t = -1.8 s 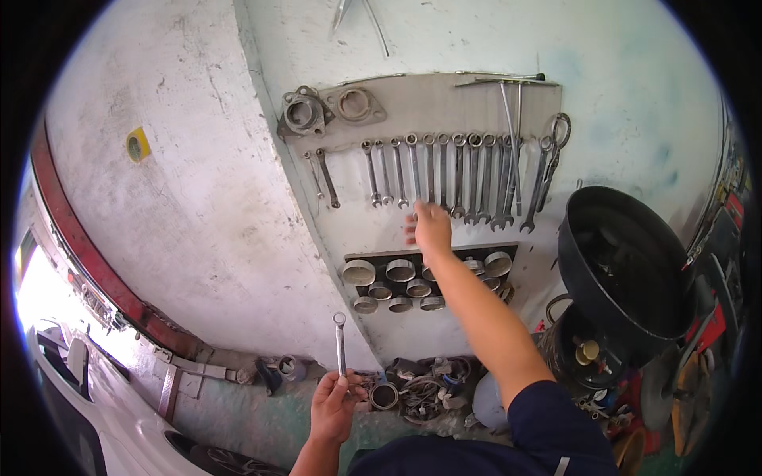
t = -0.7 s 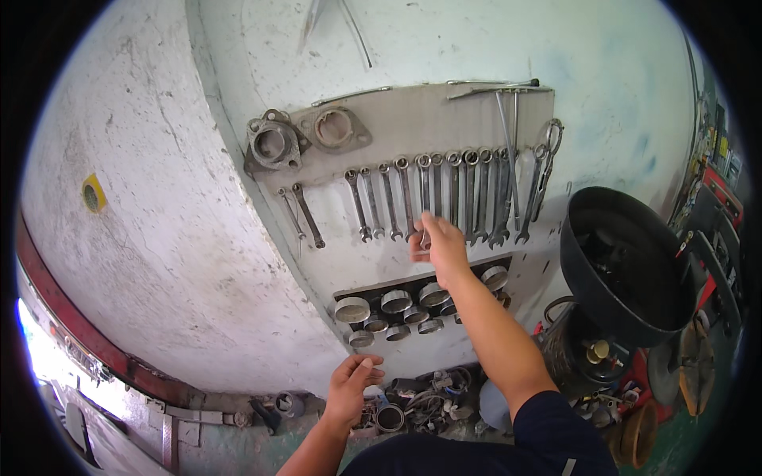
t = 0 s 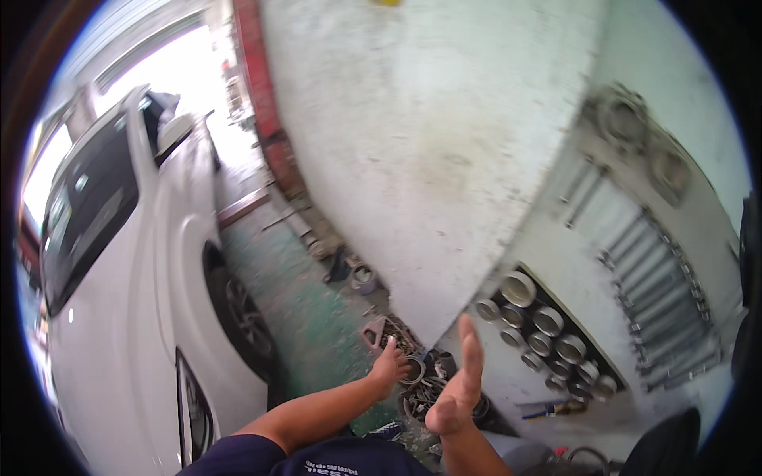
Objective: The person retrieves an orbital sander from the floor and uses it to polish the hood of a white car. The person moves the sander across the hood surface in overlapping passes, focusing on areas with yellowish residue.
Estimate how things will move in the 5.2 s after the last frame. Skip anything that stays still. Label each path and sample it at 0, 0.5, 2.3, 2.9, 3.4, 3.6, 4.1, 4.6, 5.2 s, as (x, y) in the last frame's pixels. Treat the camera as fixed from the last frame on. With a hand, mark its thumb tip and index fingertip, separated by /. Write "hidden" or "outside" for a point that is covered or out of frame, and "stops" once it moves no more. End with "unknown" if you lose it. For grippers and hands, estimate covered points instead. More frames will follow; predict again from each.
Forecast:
left hand: (394, 338)/(409, 354) (283, 401)/(293, 402) outside outside unknown
right hand: (445, 384)/(455, 336) (334, 402)/(350, 420) outside unknown

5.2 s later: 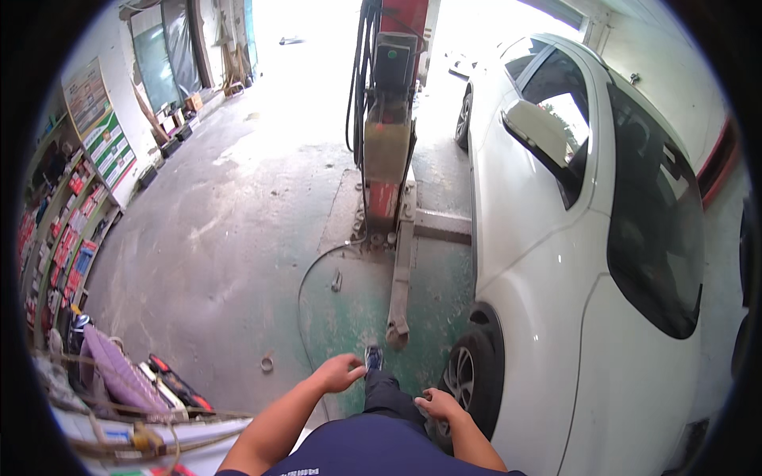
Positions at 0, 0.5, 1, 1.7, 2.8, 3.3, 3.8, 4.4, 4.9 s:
left hand: (361, 372)/(356, 366) (251, 396)/(251, 409) (240, 265)/(235, 274) (236, 204)/(231, 213) (275, 113)/(272, 117) (281, 110)/(278, 114) (305, 67)/(304, 70) (293, 78)/(290, 81) (322, 59)/(320, 60)
right hand: (416, 400)/(426, 394) (367, 231)/(375, 229) (312, 199)/(322, 201) (306, 136)/(315, 140) (334, 138)/(334, 143) (348, 84)/(349, 87) (342, 99)/(342, 103) (339, 58)/(340, 62) (333, 80)/(330, 81)

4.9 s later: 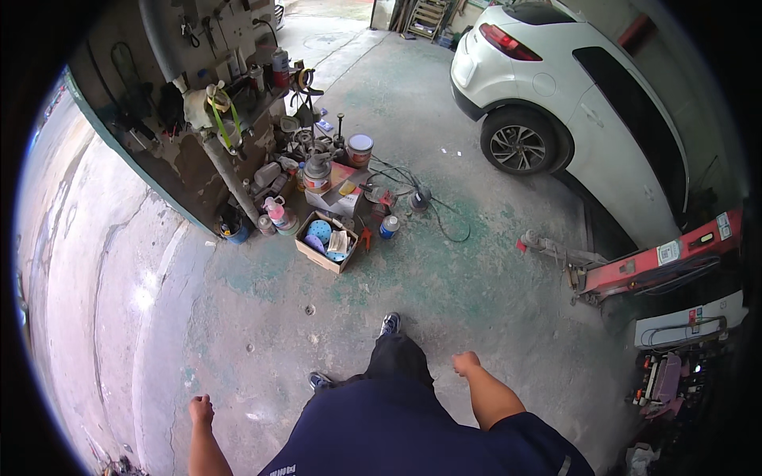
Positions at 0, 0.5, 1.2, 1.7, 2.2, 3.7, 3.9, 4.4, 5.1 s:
dark gray corded orbital sander: (419, 200) (419, 200) (419, 200) (419, 200) (417, 197) hidden outside outside outside
left hand: (209, 395)/(211, 401) (391, 288)/(384, 286) (357, 265)/(346, 273) (435, 210)/(424, 211) (441, 227)/(434, 223) (423, 139)/(422, 151) (424, 143)/(426, 154) (369, 90)/(370, 98) (336, 55)/(338, 59)
right hand: (450, 357)/(452, 365) (470, 346)/(467, 349) (493, 245)/(493, 252) (460, 207)/(466, 213) (417, 205)/(427, 200) unknown

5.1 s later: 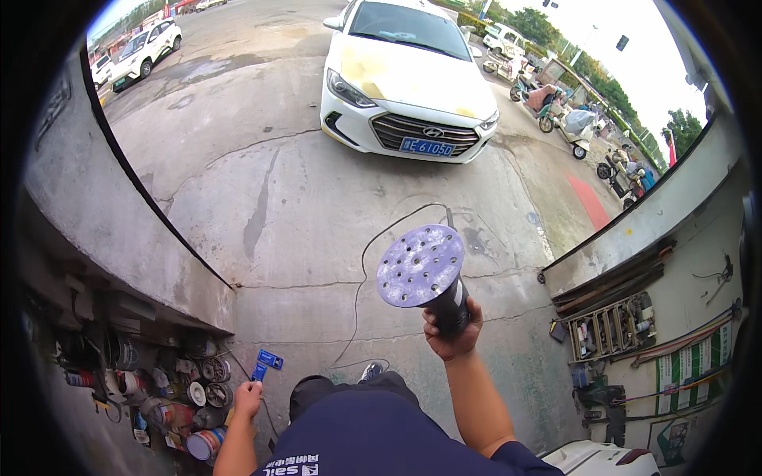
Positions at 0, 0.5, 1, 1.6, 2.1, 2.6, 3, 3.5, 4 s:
dark gray corded orbital sander: (435, 283) (367, 195) (379, 141) (429, 104) (459, 108) (459, 109) (464, 115) stops
left hand: (260, 382)/(261, 387) (350, 187)/(376, 194) (375, 126)/(384, 134) (430, 95)/(432, 106) (458, 115)/(447, 112) (447, 111)/(448, 111) (459, 120)/(457, 118) (455, 110)/(456, 111) (455, 106)/(456, 106)
right hand: (474, 298)/(441, 288) (389, 200)/(369, 211) (395, 169)/(398, 148) (434, 122)/(438, 108) (469, 105)/(463, 112) (469, 105)/(465, 113) (470, 111)/(471, 119) (471, 111)/(473, 123) (467, 114)/(467, 107)

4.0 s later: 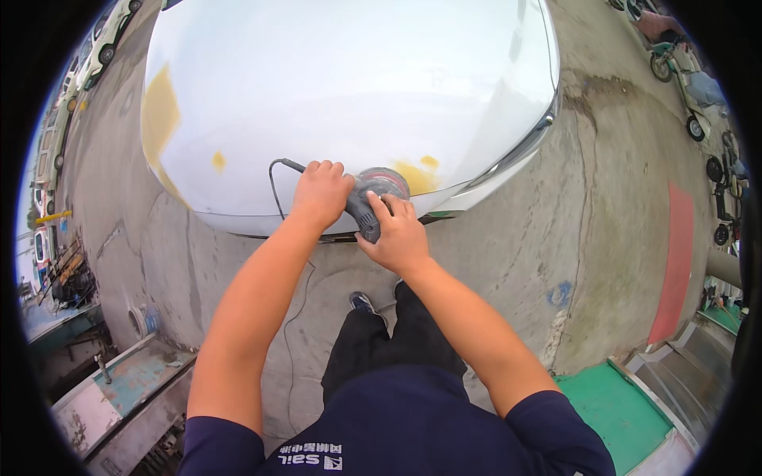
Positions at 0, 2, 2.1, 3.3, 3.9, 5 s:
dark gray corded orbital sander: (373, 201) (354, 184) (356, 182) (377, 175) (405, 157) (392, 145)
left hand: (334, 190)/(341, 182) (285, 257)/(295, 251) (287, 255)/(297, 249) (364, 190)/(354, 175) (393, 165)/(391, 170) (373, 150)/(374, 169)
right hand: (363, 236)/(374, 192) (350, 196)/(384, 183) (347, 196)/(381, 181) (362, 196)/(394, 177) (392, 175)/(412, 161) (379, 160)/(397, 146)

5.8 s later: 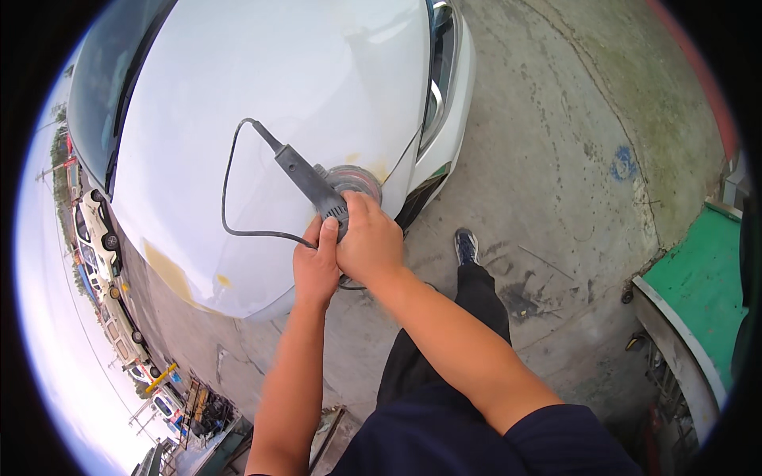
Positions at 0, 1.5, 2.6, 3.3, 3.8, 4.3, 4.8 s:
dark gray corded orbital sander: (335, 200) (340, 196) (289, 262) (308, 232) (297, 259) (305, 200) (329, 202)
left hand: (330, 220)/(336, 214) (337, 218)/(343, 209) (282, 287)/(296, 277) (300, 250)/(319, 252) (288, 279)/(305, 278) (301, 211)/(318, 224) (286, 262)/(299, 255)
right hand: (337, 223)/(348, 194) (342, 218)/(355, 188) (288, 289)/(295, 261) (307, 257)/(321, 224) (294, 283)/(305, 254) (298, 225)/(324, 186) (327, 223)/(351, 184)

